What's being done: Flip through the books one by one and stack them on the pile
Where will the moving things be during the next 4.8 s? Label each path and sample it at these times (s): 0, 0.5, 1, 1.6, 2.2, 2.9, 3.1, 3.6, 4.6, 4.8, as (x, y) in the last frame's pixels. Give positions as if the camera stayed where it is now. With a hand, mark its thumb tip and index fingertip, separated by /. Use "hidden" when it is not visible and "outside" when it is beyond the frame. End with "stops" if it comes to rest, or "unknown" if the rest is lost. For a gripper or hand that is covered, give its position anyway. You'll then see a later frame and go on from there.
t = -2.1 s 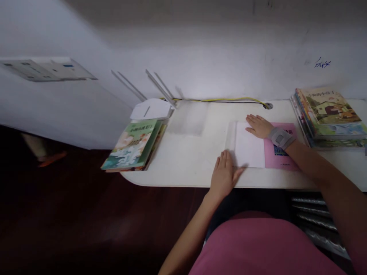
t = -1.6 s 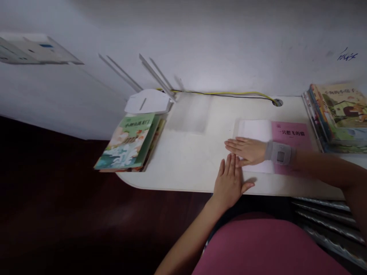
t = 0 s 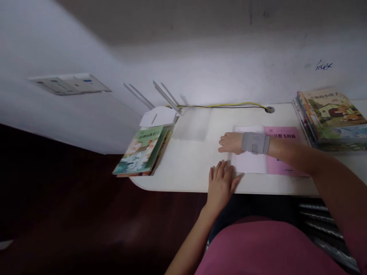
pink picture book in a clear jacket: (267, 153) (261, 154) (267, 145) (267, 147) (267, 149) (269, 147) (278, 142) (338, 107) (338, 105) (356, 103)
left hand: (237, 177)/(232, 167) (195, 140)/(210, 130) (279, 163)/(273, 140) (277, 166)/(270, 144) (273, 184)/(272, 163) (258, 159)/(251, 144) (264, 154)/(254, 139) (326, 117)/(317, 106) (328, 125)/(319, 107) (299, 133)/(300, 122)
right hand: (231, 150)/(226, 152) (224, 135)/(224, 141) (285, 148)/(277, 146) (272, 152)/(268, 140) (266, 151)/(262, 140) (283, 171)/(279, 157) (292, 167)/(290, 150) outside/(362, 112) (355, 114)/(353, 110) (311, 121)/(307, 112)

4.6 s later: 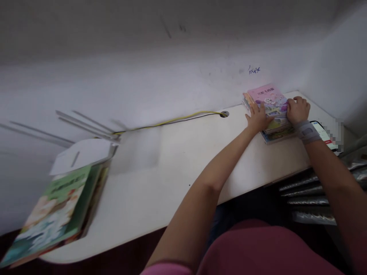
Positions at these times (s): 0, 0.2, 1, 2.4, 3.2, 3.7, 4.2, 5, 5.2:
green picture book: (50, 214) (50, 214) (50, 214) (50, 214) (42, 218) (36, 220) (89, 170) (231, 145) (227, 146)
clear plastic book cover: (138, 150) (138, 150) hidden (206, 160) (199, 163) (199, 163) (199, 163) (199, 158) (200, 158)
left hand: (271, 118)/(262, 105) (249, 132)/(248, 122) unknown
right hand: (287, 105)/(286, 102) (254, 119)/(251, 111) (212, 151)/(211, 141) (240, 178)/(232, 164) (238, 161)/(232, 151) (238, 161)/(232, 151) (229, 167)/(220, 154) (237, 162)/(238, 149) (233, 160)/(236, 147)

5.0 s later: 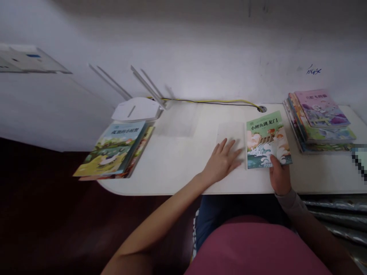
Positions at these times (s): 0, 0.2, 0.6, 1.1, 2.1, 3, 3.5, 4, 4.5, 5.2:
green picture book: (267, 141) (263, 140) (260, 141) (255, 139) (220, 146) (218, 145) (223, 145) (229, 143) (237, 146) (234, 146)
clear plastic book cover: (232, 143) (231, 144) (231, 143) (225, 146) hidden hidden (201, 139) (244, 146) stops
left hand: (239, 164)/(241, 151) (243, 172)/(244, 154) (235, 165)/(235, 150) (211, 162)/(211, 150) (201, 167)/(206, 153) (222, 159)/(215, 138) (214, 150)/(203, 143) (237, 144)/(239, 122) (263, 169)/(264, 150) (258, 173)/(260, 155)
right hand: (270, 159)/(272, 147) (267, 157)/(271, 145) (264, 157)/(267, 146) (259, 155)/(265, 139) (202, 174)/(205, 153) (237, 153)/(230, 150) (234, 170)/(235, 156) (244, 160)/(239, 157) (276, 159)/(270, 151) (270, 159)/(272, 148)

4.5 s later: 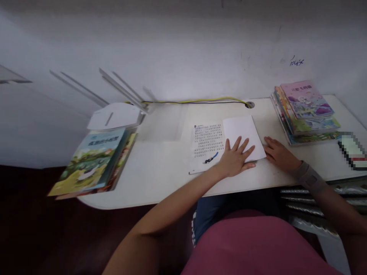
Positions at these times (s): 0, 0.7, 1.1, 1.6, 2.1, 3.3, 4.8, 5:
green picture book: (225, 145) (221, 147) (222, 147) (223, 148) (225, 150) (230, 148) (234, 144) (234, 145)
clear plastic book cover: (190, 145) (190, 145) (190, 145) (190, 145) (190, 145) (190, 145) hidden (234, 145)
left hand: (254, 166)/(254, 147) (249, 171)/(250, 152) (250, 171)/(251, 152) (255, 171)/(254, 150) (258, 175)/(256, 153) (259, 170)/(258, 148) (255, 163)/(251, 144) (255, 161)/(251, 142)

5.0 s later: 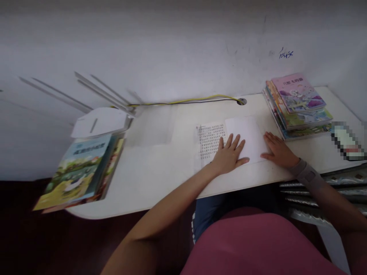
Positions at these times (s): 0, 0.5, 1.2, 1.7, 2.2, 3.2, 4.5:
left hand: (249, 159)/(244, 140) (207, 162)/(196, 147) (211, 167)/(196, 147) (212, 167)/(195, 147) (212, 167)/(195, 148) (212, 166)/(197, 149) (212, 165)/(199, 149)
right hand: (260, 155)/(262, 136) (244, 156)/(241, 138) (222, 160)/(221, 140) (223, 158)/(223, 140) unknown

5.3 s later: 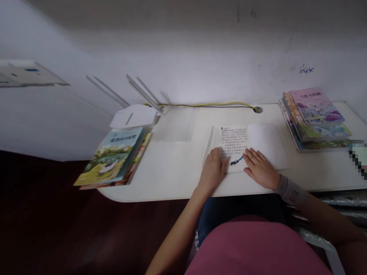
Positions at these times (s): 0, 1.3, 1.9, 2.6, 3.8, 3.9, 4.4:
green picture book: (249, 147) (255, 149) (260, 150) (272, 149) stops
clear plastic book cover: (242, 148) (220, 145) (222, 146) (235, 145) stops
left hand: (227, 159)/(220, 149) (237, 161)/(227, 145) (236, 160)/(216, 143) (243, 160)/(239, 149) (249, 166)/(239, 147) stops
right hand: (245, 168)/(243, 156) (300, 164)/(305, 150) (228, 150)/(228, 150) (250, 147)/(247, 135) (251, 137)/(251, 130) stops

